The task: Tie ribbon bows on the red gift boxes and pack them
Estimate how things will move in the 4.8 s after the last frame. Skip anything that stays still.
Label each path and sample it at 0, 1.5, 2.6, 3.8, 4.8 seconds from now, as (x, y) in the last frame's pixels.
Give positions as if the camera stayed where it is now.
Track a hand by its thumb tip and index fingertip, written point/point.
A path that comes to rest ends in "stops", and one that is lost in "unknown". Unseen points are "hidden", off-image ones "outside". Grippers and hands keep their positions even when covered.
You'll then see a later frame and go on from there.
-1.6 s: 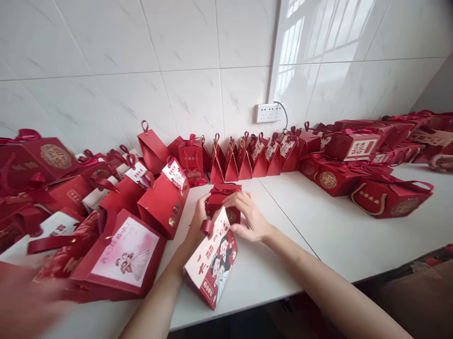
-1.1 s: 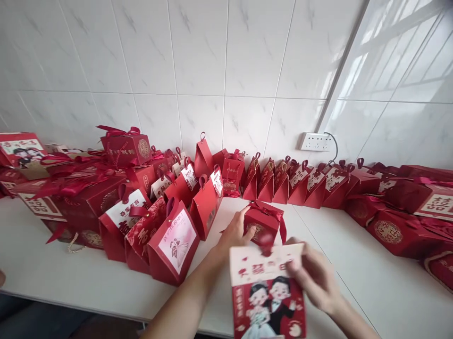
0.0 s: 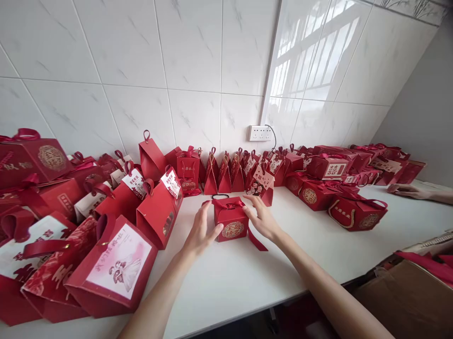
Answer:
square red gift box with satin ribbon: (231, 219) (233, 271) (239, 277) (240, 294) (242, 298)
left hand: (222, 225)/(212, 202) (225, 242)/(226, 240) (193, 210)/(193, 217) (222, 177)/(210, 197) (239, 191)/(234, 194)
right hand: (246, 205)/(243, 199) (237, 239)/(235, 241) (284, 211)/(280, 217) (241, 185)/(236, 187) (229, 175)/(244, 190)

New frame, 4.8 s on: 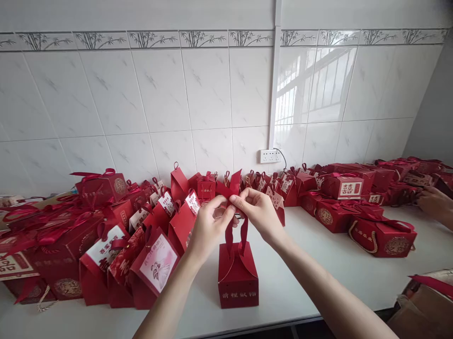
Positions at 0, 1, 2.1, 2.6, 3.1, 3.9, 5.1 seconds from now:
square red gift box with satin ribbon: (238, 278) (239, 276) (240, 268) (240, 269) stops
left hand: (238, 207)/(236, 209) (236, 194)/(239, 206) (233, 200)/(240, 205) (233, 207)/(239, 214) (213, 206)/(221, 206) (185, 250)/(180, 267) (216, 254)/(209, 269)
right hand: (229, 196)/(242, 206) (233, 204)/(238, 204) (241, 211)/(239, 205) (240, 214)/(233, 211) (251, 204)/(249, 202) (297, 252)/(298, 245) (260, 252)/(269, 267)

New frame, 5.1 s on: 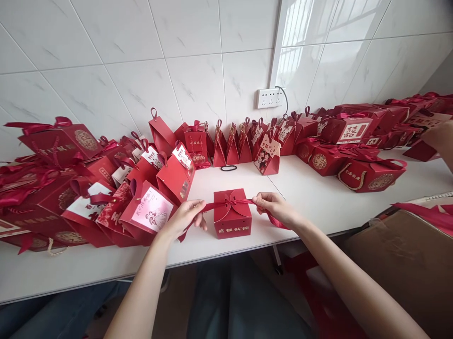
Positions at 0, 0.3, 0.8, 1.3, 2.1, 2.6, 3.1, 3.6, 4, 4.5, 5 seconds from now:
square red gift box with satin ribbon: (232, 214) (232, 214) (232, 214) (232, 214) (230, 216) (231, 217) (234, 220) (234, 222) stops
left hand: (208, 202)/(202, 214) (206, 203)/(199, 215) (207, 207)/(200, 221) (205, 206)/(206, 219) (216, 206)/(206, 217) (218, 213)/(209, 221) (217, 210)/(210, 223) (219, 212)/(216, 214) (214, 214)/(219, 214) (232, 196)/(232, 201) (227, 196)/(224, 196)
right hand: (251, 197)/(259, 208) (253, 197)/(261, 207) (257, 198)/(266, 208) (259, 204)/(262, 212) (258, 191)/(260, 194) (242, 206)/(249, 209) (242, 207)/(243, 209) (230, 201)/(230, 204) (232, 202)/(231, 199) (235, 206)/(230, 210) (232, 206)/(242, 199)

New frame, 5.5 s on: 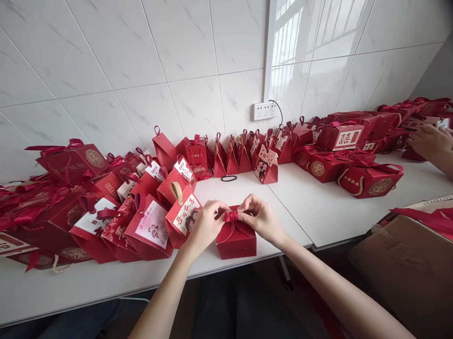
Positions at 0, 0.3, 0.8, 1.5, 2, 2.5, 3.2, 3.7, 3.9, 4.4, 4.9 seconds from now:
left hand: (227, 212)/(229, 214) (231, 219)/(230, 223) (229, 209)/(228, 216) (232, 212)/(229, 215) (234, 213)/(231, 216) (230, 216)/(226, 223) (221, 220)/(219, 227) (225, 222)/(221, 229) (225, 225)/(222, 227) (224, 226)/(235, 222) (224, 226)/(236, 220)
right hand: (233, 213)/(246, 210) (235, 211)/(244, 211) (237, 211)/(240, 212) (243, 213)/(241, 216) (238, 219)/(238, 225) (245, 219)/(244, 226) (271, 219)/(251, 224) (225, 215)/(230, 219) (226, 216)/(228, 219) (247, 196)/(250, 202) (252, 206)/(260, 212)

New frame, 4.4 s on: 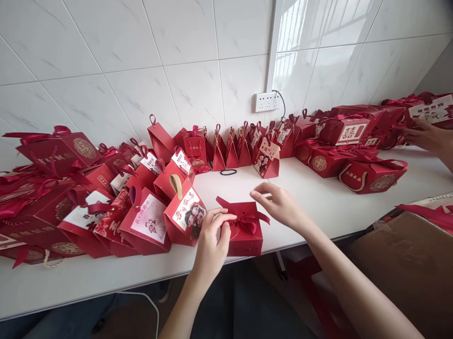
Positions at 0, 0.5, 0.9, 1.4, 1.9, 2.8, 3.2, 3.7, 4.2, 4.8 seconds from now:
square red gift box with satin ribbon: (243, 231) (244, 229) (245, 228) (245, 232) (243, 229) (245, 229) (245, 227) (236, 222) (240, 223) (240, 225)
left hand: (224, 221)/(236, 218) (225, 222)/(236, 215) (225, 222)/(236, 212) (228, 224)/(236, 212) (226, 218)/(218, 235) (220, 219)/(220, 232) (236, 235)/(222, 218) (223, 223)/(215, 209) (232, 208)/(238, 205) (231, 208)/(239, 208)
right hand: (249, 191)/(251, 197) (254, 202)/(262, 208) (245, 190)/(247, 183) (249, 221)/(265, 233) (250, 220)/(259, 227) (261, 211)/(268, 222) (274, 199)/(258, 204) (275, 196)/(268, 203) (256, 208)/(266, 220) (261, 228)/(262, 246)

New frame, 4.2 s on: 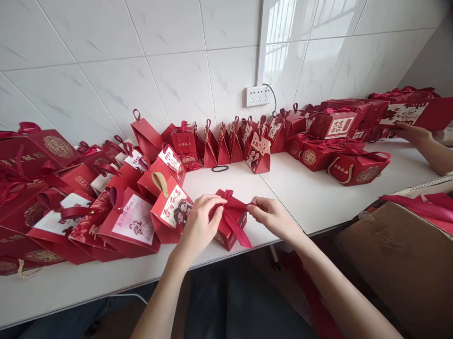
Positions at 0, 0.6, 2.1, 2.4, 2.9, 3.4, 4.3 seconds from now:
square red gift box with satin ribbon: (229, 222) (229, 225) (239, 213) (237, 218) stops
right hand: (246, 207)/(256, 218) (250, 226)/(252, 245) (262, 222)/(257, 236) (276, 177)/(276, 201) (249, 191)/(258, 206) (252, 195)/(261, 210) (252, 191)/(259, 206)

